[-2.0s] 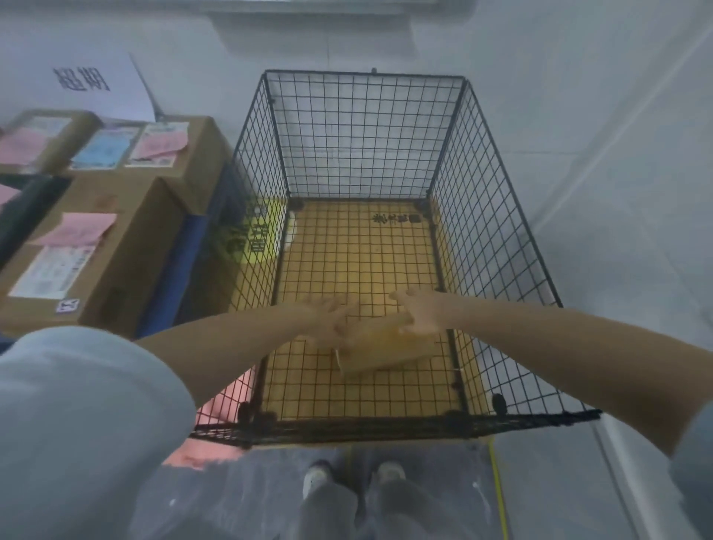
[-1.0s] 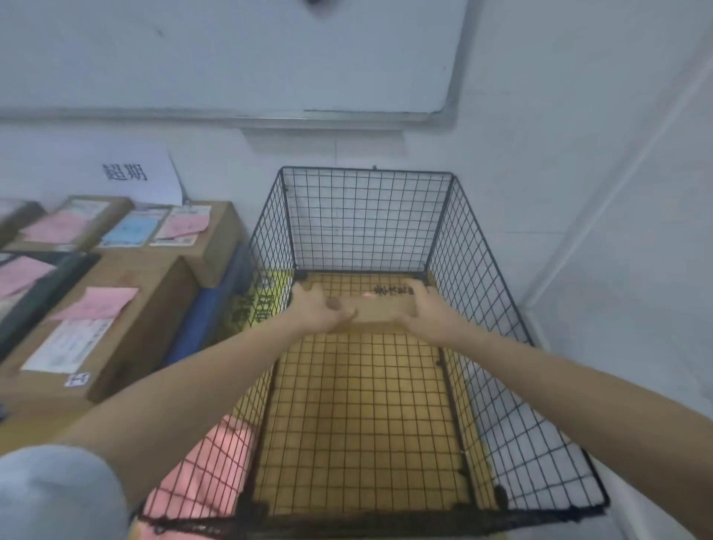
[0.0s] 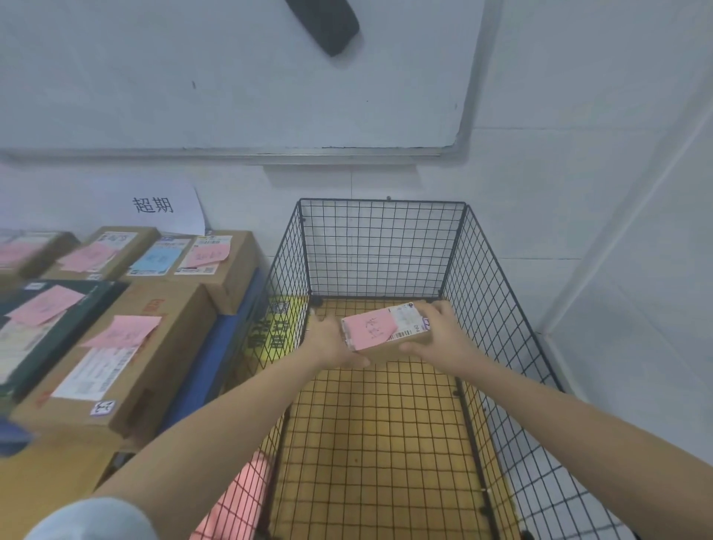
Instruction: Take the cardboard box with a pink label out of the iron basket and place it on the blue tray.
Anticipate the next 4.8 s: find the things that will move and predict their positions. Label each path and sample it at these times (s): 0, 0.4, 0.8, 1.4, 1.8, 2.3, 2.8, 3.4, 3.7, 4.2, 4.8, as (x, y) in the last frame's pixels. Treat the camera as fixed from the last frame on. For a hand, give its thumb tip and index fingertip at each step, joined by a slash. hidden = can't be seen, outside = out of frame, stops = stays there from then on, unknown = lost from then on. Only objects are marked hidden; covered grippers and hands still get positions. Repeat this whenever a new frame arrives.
small cardboard box with pink label: (387, 331) (386, 317) (379, 308) (383, 313) (385, 311) (391, 291) (396, 286) (399, 286) (367, 230) (140, 163) outside
left hand: (370, 364)/(335, 318) (376, 356)/(338, 318) (384, 357)/(348, 319) (393, 361)/(366, 306) (392, 345)/(369, 297) (388, 314)/(365, 276) (399, 316)/(366, 270) (393, 306)/(363, 273) (364, 251)/(339, 214) (163, 184)/(146, 150) (18, 208)/(18, 190)
right hand: (401, 346)/(410, 301) (391, 335)/(417, 280) (382, 329)/(397, 289) (390, 339)/(392, 294) (388, 337)/(396, 288) (393, 308)/(405, 259) (398, 308)/(404, 257) (405, 298)/(415, 253) (395, 243)/(405, 200) (154, 170)/(184, 132) outside/(43, 183)

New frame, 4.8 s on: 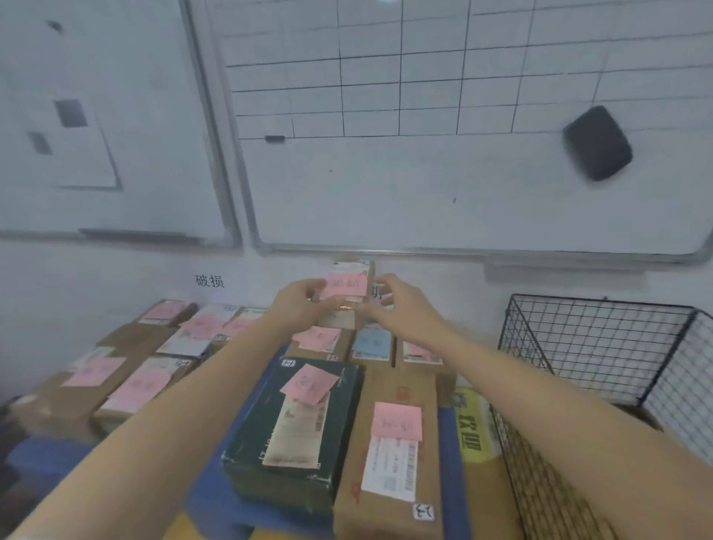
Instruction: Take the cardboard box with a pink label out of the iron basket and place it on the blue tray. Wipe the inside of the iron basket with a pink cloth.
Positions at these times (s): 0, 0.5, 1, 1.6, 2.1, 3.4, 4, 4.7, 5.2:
small cardboard box with pink label: (349, 287) (330, 321) (337, 328) (336, 325) stops
left hand: (344, 300)/(324, 282) (309, 323)/(308, 307) (326, 339)/(320, 316) (313, 320)/(310, 301) (307, 313)/(305, 292) (462, 530)/(450, 470) outside/(470, 489) (535, 486)/(529, 431) (585, 421)/(565, 375)
right hand: (357, 304)/(371, 280) (328, 327)/(332, 293) (328, 335)/(337, 300) (326, 332)/(334, 302) (310, 329)/(323, 292) outside/(476, 531) outside outside outside

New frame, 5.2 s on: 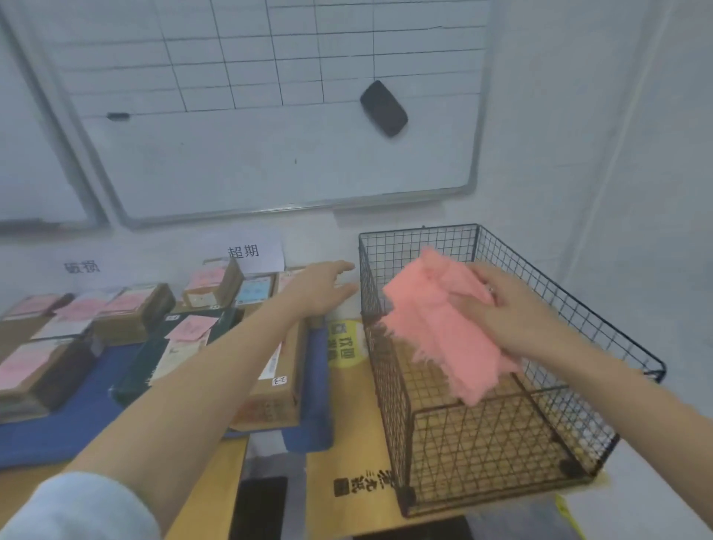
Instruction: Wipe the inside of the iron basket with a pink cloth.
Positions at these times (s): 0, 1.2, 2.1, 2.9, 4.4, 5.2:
pink cloth: (446, 323) (432, 285) (429, 289) (382, 324) (387, 328) (394, 267)
left hand: (355, 284)/(352, 264) (382, 274)/(379, 274) (384, 272)/(363, 257) (383, 271)/(364, 257) (374, 257)/(367, 254) (389, 300)/(372, 290)
right hand: (441, 293)/(442, 280) (440, 269)/(438, 260) (431, 271)/(428, 258) (359, 305)/(361, 314) (372, 320)/(368, 320) (375, 253)/(371, 252)

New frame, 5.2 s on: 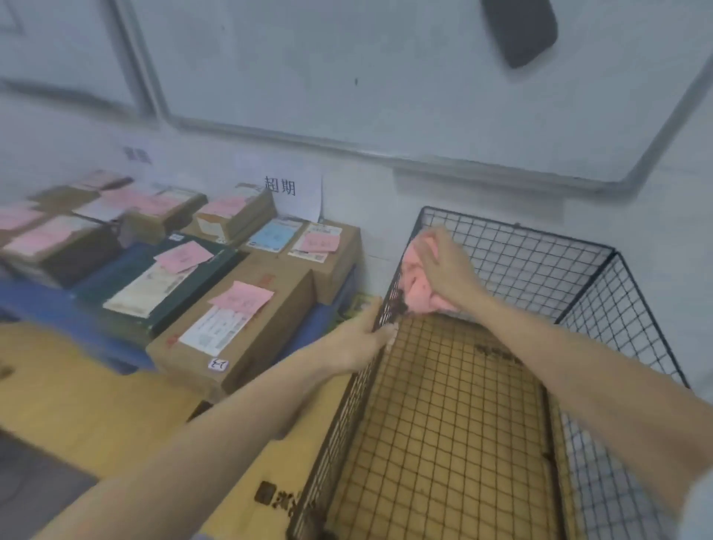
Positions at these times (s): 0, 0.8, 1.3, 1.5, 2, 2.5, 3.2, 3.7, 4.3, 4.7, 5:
pink cloth: (421, 276) (419, 232) (411, 265) (423, 292) (508, 439) outside outside outside outside outside outside
left hand: (393, 320)/(385, 291) (386, 312)/(379, 285) (389, 325)/(384, 296) (376, 345)/(377, 308) (374, 358)/(388, 305) outside/(386, 418) (375, 488)/(375, 411) (332, 464)/(368, 417) (336, 460)/(367, 413) (341, 460)/(366, 410) (343, 459)/(361, 407)
right hand: (414, 240)/(414, 235) (407, 200)/(413, 202) (400, 221)/(400, 224) (408, 244)/(408, 247) (496, 367)/(492, 361) (483, 474)/(471, 448) outside outside outside outside outside

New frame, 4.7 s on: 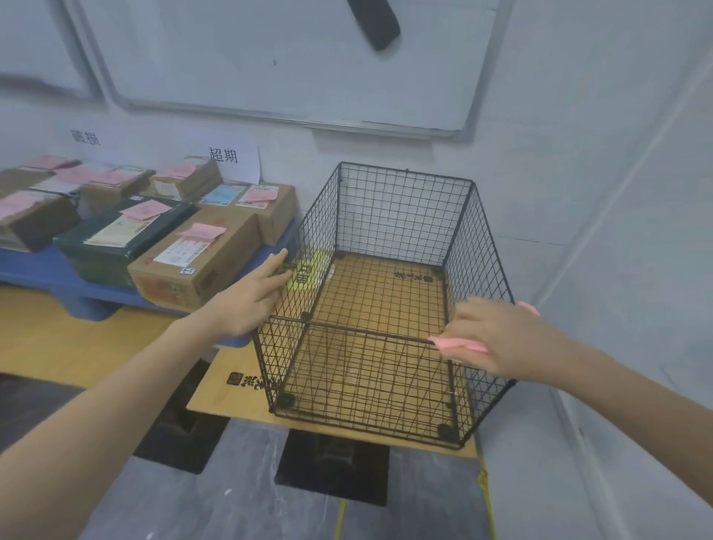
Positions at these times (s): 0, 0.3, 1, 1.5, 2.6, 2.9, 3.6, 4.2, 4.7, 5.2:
pink cloth: (468, 343) (468, 344) (482, 341) (404, 356) (450, 312) (463, 362) (469, 342) (478, 335) (471, 307) (482, 256)
black wire basket: (379, 306) (379, 306) (392, 309) (366, 310) (392, 295) (416, 296) (399, 259) (396, 266) (398, 263) (404, 259)
left hand: (278, 289)/(293, 266) (280, 291)/(291, 268) (399, 326)/(371, 351) (344, 320)/(327, 335) (364, 332)/(310, 297) (346, 342)/(281, 318) (353, 311)/(280, 312) (346, 345)/(285, 342) (331, 353)/(282, 343) (326, 373)/(280, 350)
right hand: (438, 348)/(445, 346) (442, 349)/(439, 342) (468, 358)/(445, 315) (384, 365)/(374, 343) (445, 325)/(419, 312) (464, 358)/(428, 369) (490, 354)/(457, 361) (495, 335)/(464, 359) (476, 304)/(461, 307) (501, 257)/(473, 263)

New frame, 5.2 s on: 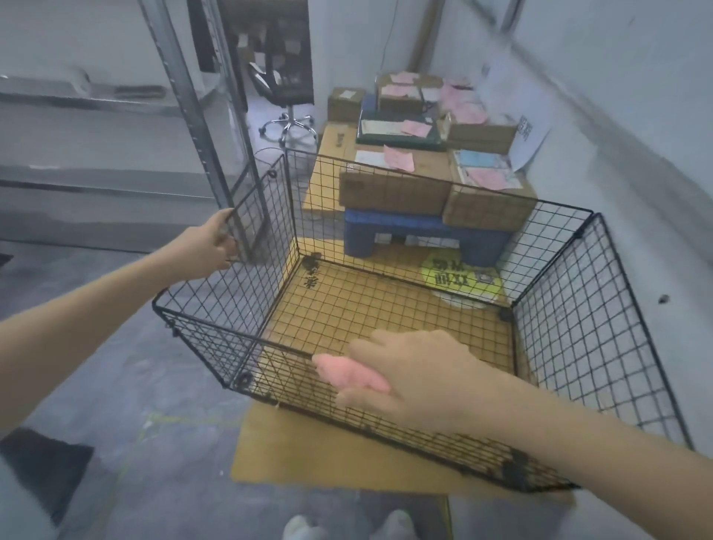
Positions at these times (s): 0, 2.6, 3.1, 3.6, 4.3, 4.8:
pink cloth: (351, 374) (440, 463) (454, 418) hidden hidden hidden
black wire basket: (407, 317) (377, 310) (370, 327) hidden hidden hidden
left hand: (227, 249)/(235, 209) (262, 207)/(250, 161) (338, 272)/(329, 224) unknown
right hand: (332, 392)/(352, 370) (257, 443)/(280, 440) (425, 423)/(423, 414) unknown

